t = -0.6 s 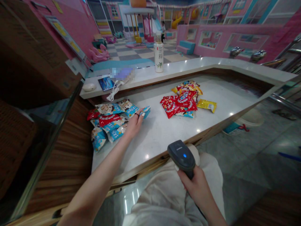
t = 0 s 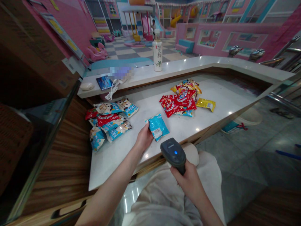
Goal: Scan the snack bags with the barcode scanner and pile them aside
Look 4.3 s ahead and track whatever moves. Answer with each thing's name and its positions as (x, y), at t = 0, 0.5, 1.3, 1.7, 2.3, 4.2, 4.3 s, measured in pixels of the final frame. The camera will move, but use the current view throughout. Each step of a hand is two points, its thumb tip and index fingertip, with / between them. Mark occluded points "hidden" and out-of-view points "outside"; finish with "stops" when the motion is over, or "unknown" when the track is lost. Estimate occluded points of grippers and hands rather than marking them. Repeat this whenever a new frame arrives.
dark gray barcode scanner: (174, 154) (171, 153) (181, 153) (182, 153) (178, 154) (169, 155) (169, 155)
blue and white snack bag: (158, 127) (158, 128) (172, 112) (168, 113) stops
blue and white snack bag: (106, 108) (106, 108) (106, 108) (106, 108) (106, 110) hidden (155, 128)
left hand: (149, 122)/(155, 120) (149, 121)/(156, 121) (177, 120)/(172, 107) (173, 119)/(169, 106) (118, 111)/(113, 102) unknown
right hand: (172, 166)/(170, 163) (170, 166)/(169, 163) (177, 167)/(176, 163) (178, 166)/(177, 163) (175, 168)/(173, 165) (168, 169)/(167, 167) (168, 169)/(167, 166)

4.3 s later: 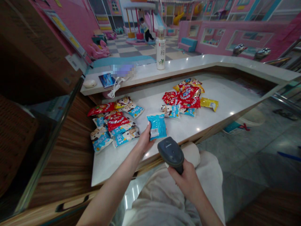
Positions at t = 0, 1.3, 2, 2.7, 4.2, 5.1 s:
dark gray barcode scanner: (171, 153) (179, 153) (182, 155) (180, 154) (184, 151) (187, 151)
blue and white snack bag: (157, 127) (179, 97) stops
red snack bag: (118, 121) (118, 121) (121, 118) (156, 123) (170, 106) (186, 109)
left hand: (152, 123)/(157, 123) (160, 115)/(161, 103) (114, 120)/(118, 113) (151, 123)/(153, 124) (166, 116)/(166, 109) (171, 116)/(178, 108)
right hand: (170, 168)/(169, 165) (177, 166)/(174, 162) (178, 168)/(176, 165) (177, 168)/(175, 164) (181, 164)/(179, 162) (184, 163)/(183, 163)

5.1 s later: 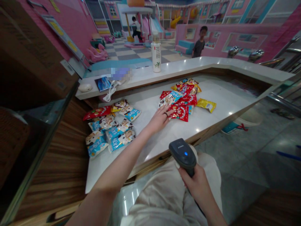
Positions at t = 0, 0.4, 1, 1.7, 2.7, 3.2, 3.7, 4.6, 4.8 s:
dark gray barcode scanner: (183, 154) (180, 155) (182, 155) (171, 157) (171, 157) (180, 156) (180, 157) (176, 159) (177, 158)
blue and white snack bag: (130, 113) (131, 114) (136, 104) (155, 129) (154, 129) (177, 98) (177, 107) stops
blue and white snack bag: (119, 129) (119, 129) (119, 129) (119, 129) (119, 129) (119, 129) (119, 129) (121, 122) (140, 123)
left hand: (167, 118)/(174, 110) (124, 116)/(134, 109) (136, 106)/(137, 105) (150, 125)/(154, 124) (151, 124)/(154, 123) (180, 107)/(179, 95) (168, 123)/(166, 108) (124, 122)/(126, 119) (134, 122)/(139, 123)
right hand: (179, 167)/(179, 167) (177, 168)/(176, 167) (178, 167)/(177, 167) (169, 171)/(168, 166) (170, 172)/(169, 167) (177, 170)/(175, 165) (176, 171)/(175, 168) (172, 174)/(171, 170) (173, 173)/(171, 169)

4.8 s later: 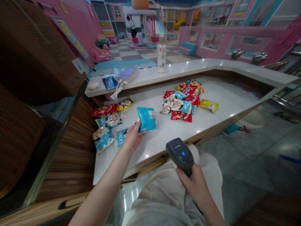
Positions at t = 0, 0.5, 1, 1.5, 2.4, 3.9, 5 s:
blue and white snack bag: (147, 119) (156, 127) (157, 130) (156, 131) (156, 131) (181, 95) (181, 95)
blue and white snack bag: (123, 137) (123, 137) (123, 137) (123, 137) (123, 137) (130, 137) (157, 131)
left hand: (140, 119)/(144, 121) (154, 128)/(156, 127) (157, 133)/(155, 128) (158, 131)/(157, 128) (155, 130)/(155, 127) (142, 141)/(139, 125) (159, 132)/(159, 129)

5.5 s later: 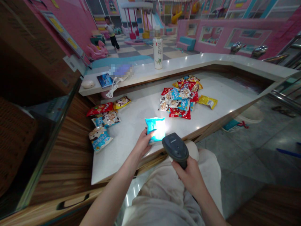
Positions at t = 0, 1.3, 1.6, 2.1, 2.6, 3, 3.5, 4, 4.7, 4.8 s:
dark gray barcode scanner: (176, 149) (186, 148) (180, 151) (176, 153) (176, 151) (174, 151) (169, 149) (170, 150) (171, 150) (173, 150)
blue and white snack bag: (155, 129) (182, 93) (182, 96) stops
blue and white snack bag: (100, 138) (100, 138) (100, 138) (103, 137) (128, 132) (147, 129) stops
left hand: (158, 132)/(156, 128) (186, 95)/(183, 83) (157, 120)/(155, 106) (114, 138)/(100, 128) unknown
right hand: (174, 161)/(172, 157) (182, 160)/(181, 161) (177, 162)/(176, 163) (172, 166)/(172, 165) (172, 165)/(170, 161) (172, 164)/(170, 160) (168, 163)/(166, 159) (168, 163)/(168, 160) (170, 163)/(168, 160) (171, 163)/(169, 159)

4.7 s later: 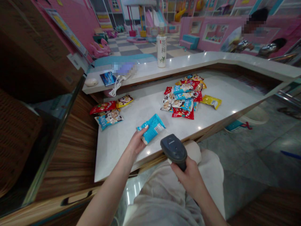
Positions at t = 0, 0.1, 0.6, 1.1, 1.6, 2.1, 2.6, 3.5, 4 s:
dark gray barcode scanner: (174, 150) (176, 150) (180, 150) (177, 148) (176, 149) (175, 150) (170, 149) (169, 149) (176, 149)
blue and white snack bag: (151, 128) (150, 128) (170, 106) (164, 112) stops
yellow snack bag: (125, 101) (125, 101) (125, 101) (123, 101) (135, 108) (141, 123) (147, 129) (148, 130) (155, 99)
left hand: (148, 126)/(150, 122) (148, 125)/(149, 121) (179, 114)/(168, 102) (141, 105)/(135, 96) (138, 112)/(135, 104) (133, 120)/(141, 118) (146, 127)/(148, 125) (147, 128)/(149, 126) (158, 104)/(154, 96)

